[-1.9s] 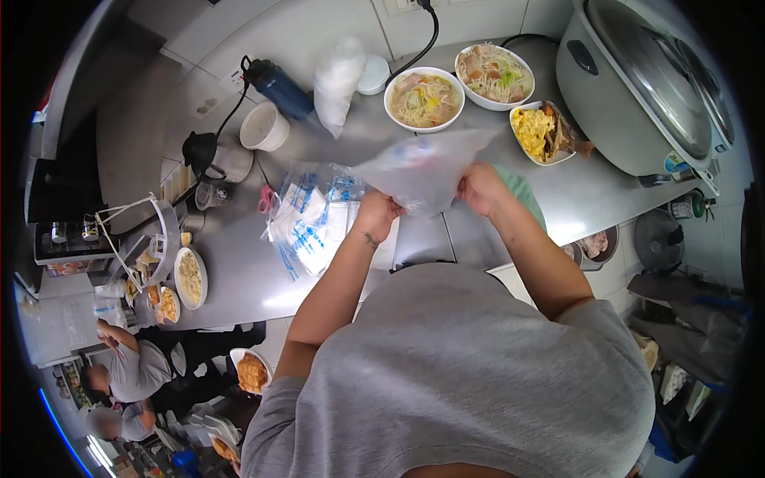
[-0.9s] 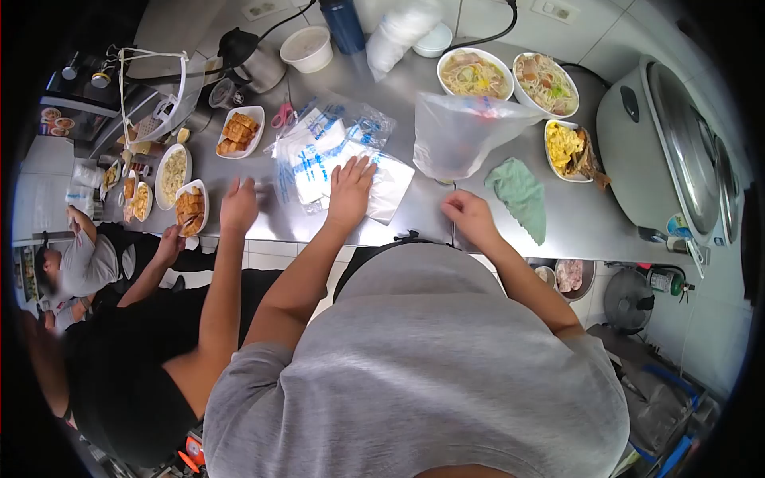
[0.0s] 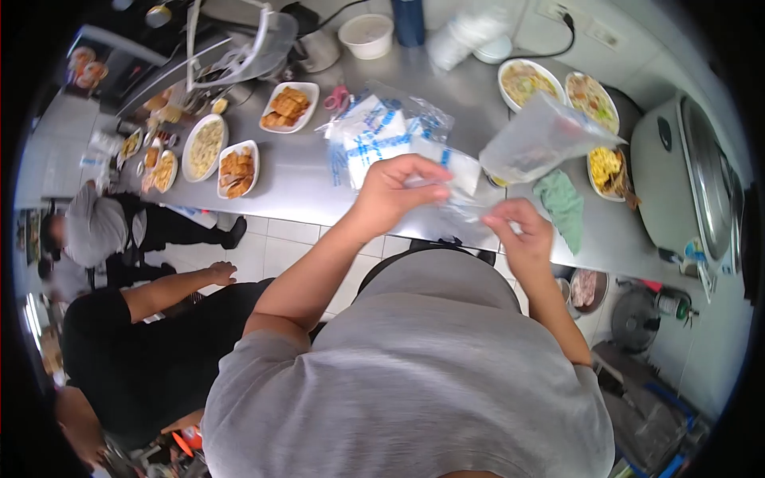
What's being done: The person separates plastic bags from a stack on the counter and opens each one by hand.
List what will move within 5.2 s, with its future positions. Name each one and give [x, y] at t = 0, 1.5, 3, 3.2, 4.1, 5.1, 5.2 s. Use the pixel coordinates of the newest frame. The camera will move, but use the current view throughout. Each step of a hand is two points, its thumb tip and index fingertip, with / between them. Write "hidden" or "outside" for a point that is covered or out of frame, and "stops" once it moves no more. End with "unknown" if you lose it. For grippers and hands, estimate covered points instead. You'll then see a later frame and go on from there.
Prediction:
clear plastic bag: [460, 215] [489, 208] [515, 147] [517, 137] [548, 136] stops
clear plastic bag: hidden hidden hidden hidden [466, 204] [519, 201] [529, 197]
left hand: [445, 194]/[442, 185] [491, 164]/[485, 165] [484, 158]/[491, 159] [485, 146]/[486, 146] [447, 212]/[465, 189] [509, 168]/[500, 159] [520, 175]/[512, 168]
right hand: [493, 214]/[492, 211] [570, 176]/[571, 171] [535, 155]/[528, 156] [535, 153]/[528, 155] [481, 218]/[486, 185] [561, 209]/[556, 205] [577, 209]/[569, 207]

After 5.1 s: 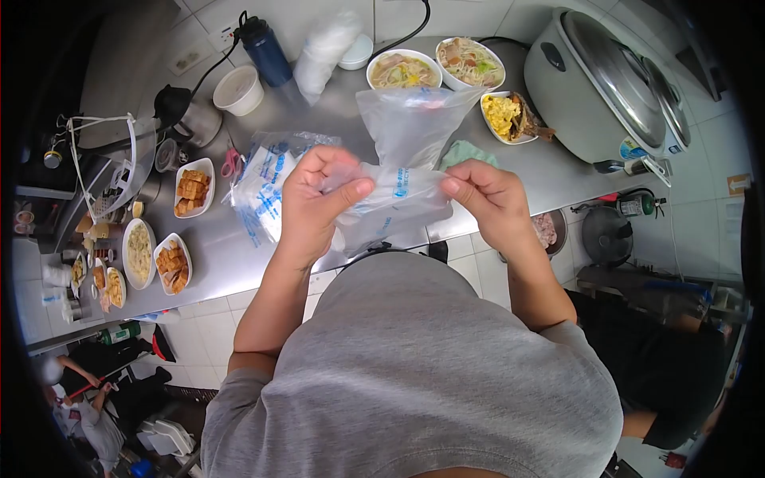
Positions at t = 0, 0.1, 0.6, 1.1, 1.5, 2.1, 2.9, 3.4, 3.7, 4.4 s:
clear plastic bag: [394, 201] [547, 124] [551, 140] [614, 148] [549, 185] [587, 158] [442, 196] [616, 175] [612, 167] [714, 178]
green cloth: [469, 158] [469, 158] [469, 158] [469, 158] [469, 158] [474, 164] [480, 173] stops
left hand: [367, 177]/[357, 172] [384, 176]/[375, 173] [370, 107]/[392, 125] [444, 172]/[440, 183] [434, 140]/[432, 169] [391, 143]/[394, 165] [366, 155]/[369, 158] [437, 175]/[427, 165] [448, 175]/[434, 184] [439, 194]/[437, 172]
right hand: [444, 187]/[438, 185] [459, 180]/[451, 181] [540, 106]/[530, 114] [506, 153]/[491, 163] [516, 131]/[495, 122] [548, 102]/[532, 121] [465, 173]/[471, 162] [457, 194]/[462, 184] [488, 168]/[489, 162] [468, 189]/[469, 179]

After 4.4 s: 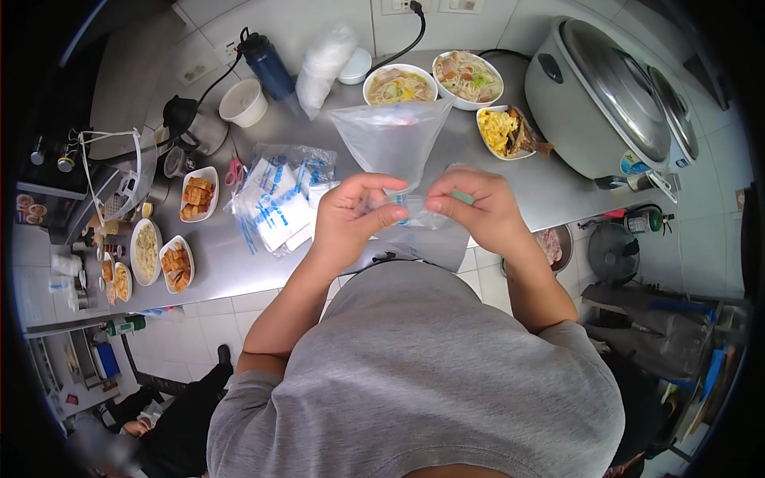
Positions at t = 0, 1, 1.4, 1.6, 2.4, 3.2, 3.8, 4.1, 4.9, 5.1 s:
clear plastic bag: [418, 229] [385, 175] [381, 152] [375, 148] [375, 148] [375, 148] hidden hidden hidden hidden
clear plastic bag: hidden hidden hidden hidden [292, 240] [301, 282] [394, 149] [402, 129] stops
clear plastic bag: hidden hidden hidden hidden hidden hidden [380, 226] [358, 214] [420, 206] [429, 199]
stack of flat plastic bags: [355, 207] [355, 207] [355, 207] [353, 215] [311, 219] stops
left hand: [404, 214]/[403, 193] [360, 141]/[376, 136] [356, 171]/[355, 165] [347, 214]/[342, 195] [322, 241]/[317, 227] [339, 203]/[350, 208] [373, 167]/[381, 162] [333, 166]/[334, 164] [407, 191]/[398, 151] [406, 190]/[394, 185]
right hand: [432, 210]/[435, 199] [427, 114]/[417, 119] [435, 160]/[441, 156] [458, 204]/[460, 196] [352, 234]/[356, 228] [418, 212]/[401, 216] [417, 152]/[411, 153] [447, 140]/[446, 136] [439, 175]/[437, 167] [445, 181]/[443, 173]

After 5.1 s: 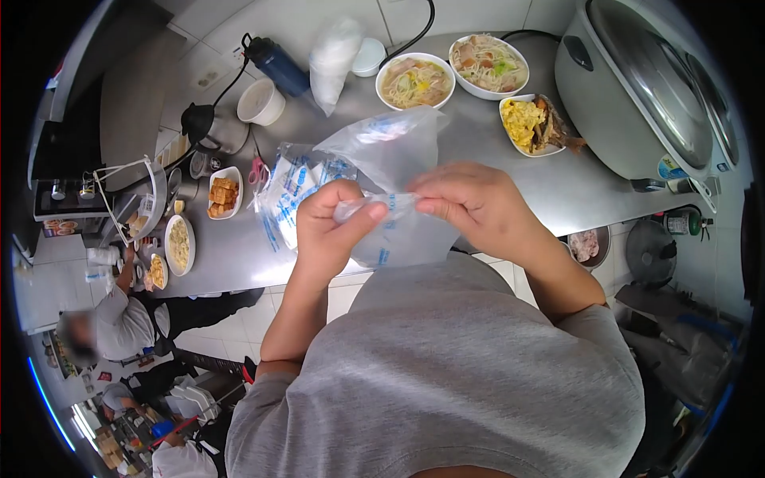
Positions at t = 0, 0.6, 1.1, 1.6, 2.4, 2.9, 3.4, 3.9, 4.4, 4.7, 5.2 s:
clear plastic bag: [406, 229] [417, 250] [394, 241] [395, 150] [377, 150] [377, 150] hidden hidden hidden hidden hidden
clear plastic bag: hidden hidden hidden [389, 229] [344, 232] [347, 294] [404, 212] [379, 143] stops
clear plastic bag: hidden hidden hidden hidden hidden hidden hidden [349, 228] [373, 237] [364, 240] [381, 267]
left hand: [384, 219]/[369, 215] [381, 212]/[378, 203] [307, 180]/[322, 191] [372, 175]/[377, 175] [349, 219]/[330, 176] [383, 232]/[377, 228] [341, 145]/[348, 146] [326, 180]/[348, 177] [337, 198]/[356, 171] [375, 219]/[365, 205] [332, 197]/[348, 211]
right hand: [424, 210]/[424, 198] [422, 204]/[424, 195] [440, 188]/[423, 203] [446, 154]/[443, 154] [411, 198]/[419, 188] [408, 233]/[413, 222] [434, 111]/[418, 117] [447, 158]/[448, 140] [404, 202]/[410, 185] [407, 202]/[406, 198] [432, 217]/[406, 217]

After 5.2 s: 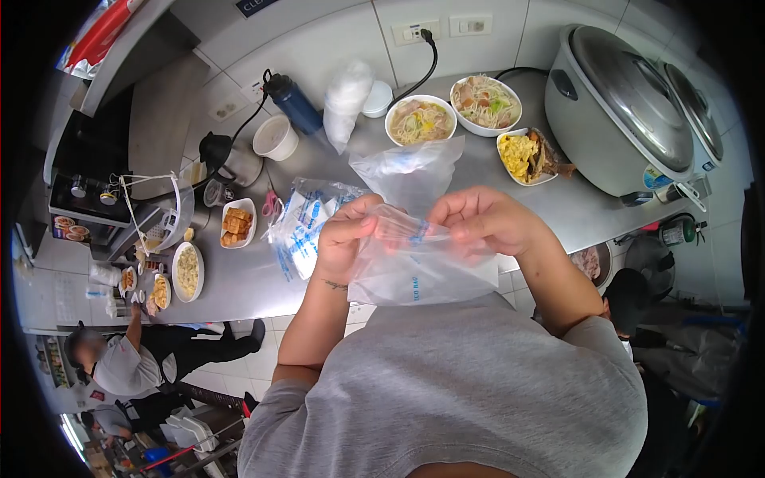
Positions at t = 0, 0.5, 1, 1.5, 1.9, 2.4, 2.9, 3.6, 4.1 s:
clear plastic bag: [421, 257] [407, 211] [411, 183] [409, 193] [404, 181] stops
clear plastic bag: hidden hidden hidden hidden hidden hidden [450, 254] [485, 241] [472, 247]
stack of flat plastic bags: [386, 261] [386, 261] [386, 261] [386, 261] [386, 261] [418, 253] [445, 248] stops
green cloth: [478, 219] [478, 219] [478, 219] [478, 219] [478, 219] [487, 217] [507, 220] stops
left hand: [367, 212]/[380, 226] [350, 163]/[377, 153] [393, 185]/[406, 188] [409, 211]/[401, 198] [434, 220]/[418, 198] [411, 264]/[392, 251] [435, 251]/[419, 240] [465, 236]/[457, 238] [398, 211]/[414, 218]
right hand: [452, 226]/[429, 231] [458, 123]/[435, 128] [431, 174]/[421, 181] [430, 178]/[422, 180] [431, 186]/[429, 185] [485, 220]/[483, 213] [456, 231]/[456, 227] [490, 222]/[485, 218] [498, 215]/[479, 215]

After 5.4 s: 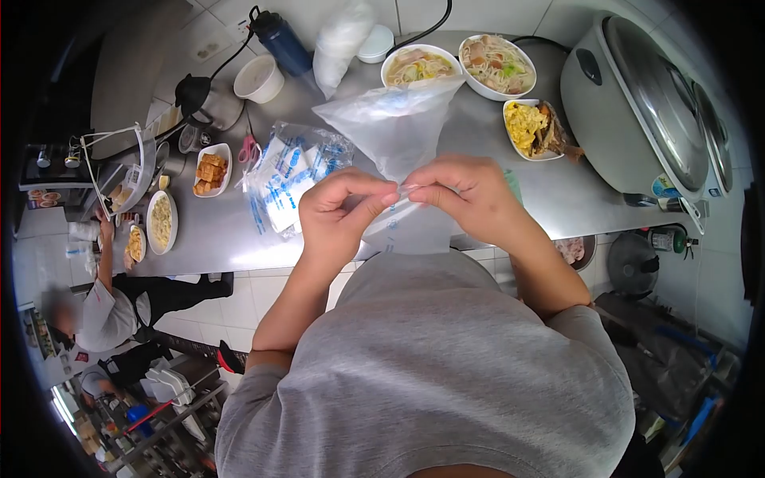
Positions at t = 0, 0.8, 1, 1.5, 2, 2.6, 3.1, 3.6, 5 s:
clear plastic bag: [406, 221] [492, 226] [495, 214] [403, 134] [400, 133] [400, 133] [400, 133] hidden hidden
clear plastic bag: hidden hidden hidden hidden [427, 211] [428, 221] [426, 231] [412, 178] [386, 130]
left hand: [396, 211]/[381, 181] [395, 187]/[389, 191] [308, 152]/[333, 158] [373, 154]/[379, 152] [391, 208]/[390, 193] [422, 224]/[420, 212] [423, 226]/[414, 221] [327, 120]/[334, 110] [404, 209]/[412, 225]
right hand: [414, 197]/[419, 189] [452, 181]/[440, 197] [504, 140]/[476, 154] [435, 134]/[427, 136] [446, 192]/[447, 189] [441, 224]/[443, 212] [448, 214]/[450, 212] [475, 101]/[462, 110] [446, 227]/[455, 211]

